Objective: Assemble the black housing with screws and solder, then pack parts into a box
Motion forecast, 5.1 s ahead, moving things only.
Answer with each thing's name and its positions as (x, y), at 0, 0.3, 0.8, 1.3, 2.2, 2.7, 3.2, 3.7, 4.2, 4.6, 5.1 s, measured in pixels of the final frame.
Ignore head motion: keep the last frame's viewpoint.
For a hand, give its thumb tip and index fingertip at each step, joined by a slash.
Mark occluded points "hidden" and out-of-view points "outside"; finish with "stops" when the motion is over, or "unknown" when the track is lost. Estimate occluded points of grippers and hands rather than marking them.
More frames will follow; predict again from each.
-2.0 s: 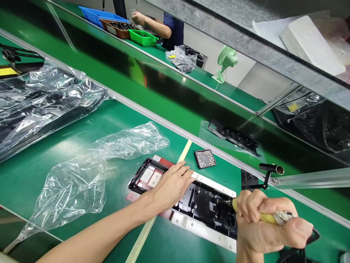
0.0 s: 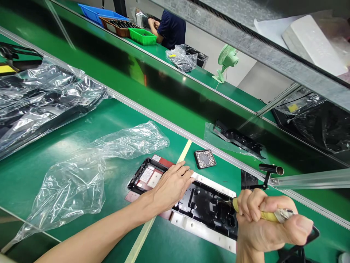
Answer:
yellow-handled corded soldering iron: (263, 215) (263, 215) (263, 214) (262, 214) (260, 207) (259, 203) (259, 199) (257, 197) (268, 209) (283, 229) (263, 230)
right hand: (304, 218)/(266, 213) (303, 216)/(265, 212) (300, 215)/(265, 212) (297, 213)/(263, 212) (292, 201)/(264, 204) (290, 192)/(264, 199) (290, 188)/(263, 194) (287, 185)/(261, 193) (314, 205)/(273, 206) outside/(289, 227) (338, 241)/(267, 228)

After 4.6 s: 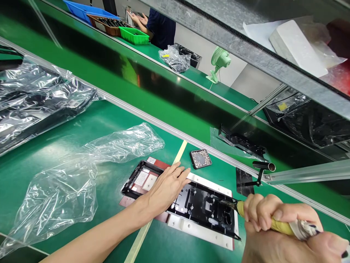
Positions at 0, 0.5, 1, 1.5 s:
yellow-handled corded soldering iron: (273, 224) (256, 226) (235, 221) (225, 221)
right hand: (345, 238)/(279, 221) (322, 231)/(258, 224) (287, 222)/(238, 221) (257, 221)/(221, 216)

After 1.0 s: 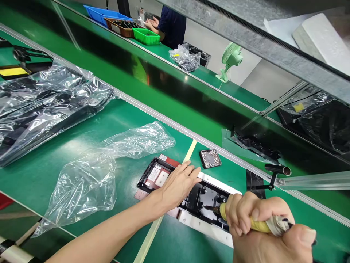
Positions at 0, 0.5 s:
yellow-handled corded soldering iron: (255, 223) (244, 222)
right hand: (314, 229)/(258, 223) (280, 225)/(239, 216)

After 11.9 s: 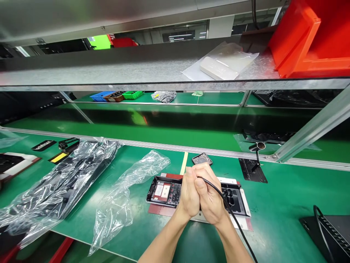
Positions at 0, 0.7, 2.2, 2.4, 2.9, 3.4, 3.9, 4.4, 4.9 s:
left hand: (189, 172)/(202, 181) (188, 171)/(204, 179) (190, 172)/(202, 183) (190, 172)/(201, 179) (193, 171)/(204, 178) (195, 176)/(201, 174) (193, 173)/(202, 174) stops

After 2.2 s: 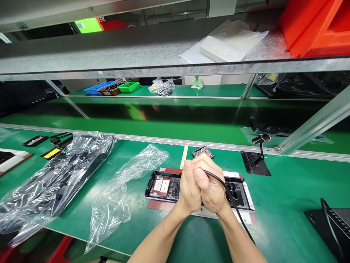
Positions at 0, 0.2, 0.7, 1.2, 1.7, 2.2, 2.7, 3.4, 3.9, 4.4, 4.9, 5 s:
left hand: (191, 165)/(204, 177) (191, 165)/(203, 173) (194, 164)/(206, 172) (196, 169)/(203, 168) (195, 166)/(203, 168) (193, 165)/(203, 174) (193, 166)/(203, 172) (193, 165)/(205, 173) (193, 165)/(205, 175) stops

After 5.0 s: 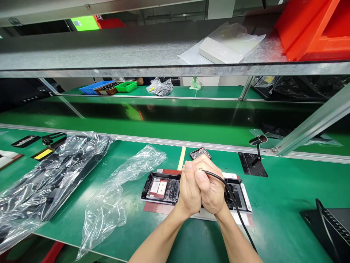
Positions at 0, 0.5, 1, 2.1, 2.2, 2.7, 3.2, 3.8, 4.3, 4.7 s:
yellow-handled corded soldering iron: (198, 176) (198, 176) (198, 176) (198, 177) (198, 177) (198, 177) (199, 176) (202, 179) (198, 185) (201, 184)
left hand: (191, 166)/(202, 178) (190, 166)/(202, 178) (190, 167)/(202, 177) (190, 168)/(204, 179) (190, 168)/(203, 179) (190, 168)/(203, 179) (190, 167)/(204, 176) (195, 164)/(209, 184) (182, 166)/(185, 174) (191, 180)/(192, 176)
right hand: (197, 170)/(189, 178) (195, 171)/(188, 178) (194, 172)/(189, 179) (196, 172)/(189, 179) (195, 171)/(188, 179) (196, 172)/(187, 179) (196, 172)/(187, 180) (202, 172)/(187, 172) (210, 170)/(197, 179) (212, 172)/(201, 182)

